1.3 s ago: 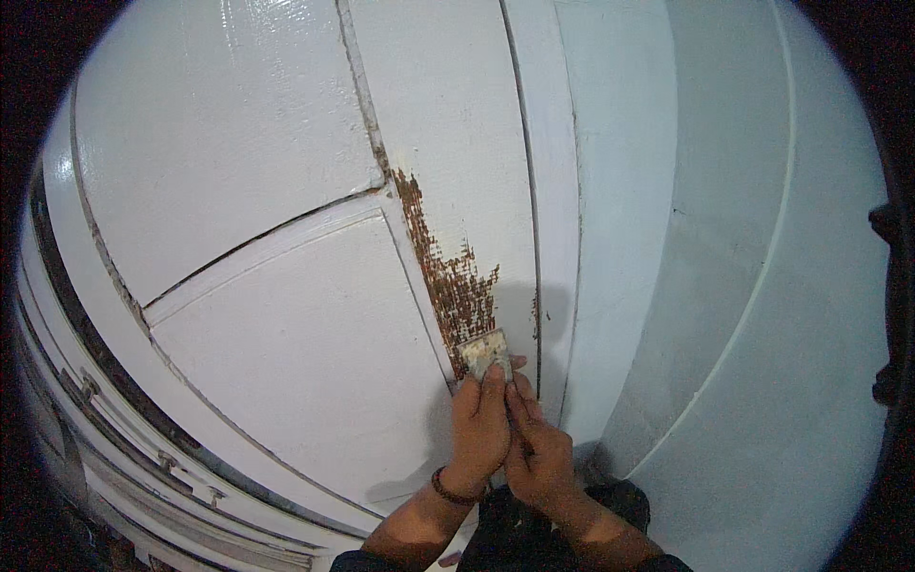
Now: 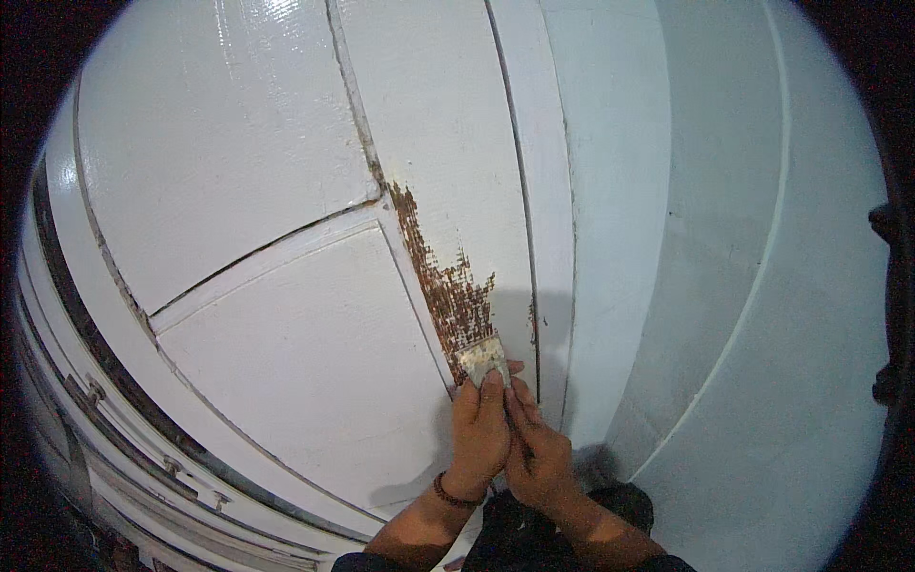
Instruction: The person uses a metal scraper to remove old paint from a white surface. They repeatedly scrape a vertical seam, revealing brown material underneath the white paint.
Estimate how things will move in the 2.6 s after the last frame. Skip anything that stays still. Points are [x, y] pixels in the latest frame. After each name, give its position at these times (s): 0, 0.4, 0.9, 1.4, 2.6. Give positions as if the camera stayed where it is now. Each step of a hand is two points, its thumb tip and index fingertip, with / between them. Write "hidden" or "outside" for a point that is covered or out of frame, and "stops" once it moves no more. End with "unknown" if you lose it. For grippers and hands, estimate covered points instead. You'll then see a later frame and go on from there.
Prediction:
metal paint scraper: [485, 359] [512, 353] [523, 355] [520, 354] [514, 337]
left hand: [494, 371]/[518, 367] [511, 362]/[539, 358] [519, 360]/[546, 358] [517, 358]/[542, 356] [511, 343]/[540, 345]
right hand: [514, 435]/[509, 388] [526, 427]/[533, 380] [533, 432]/[531, 395] [533, 426]/[530, 389] [528, 415]/[523, 374]

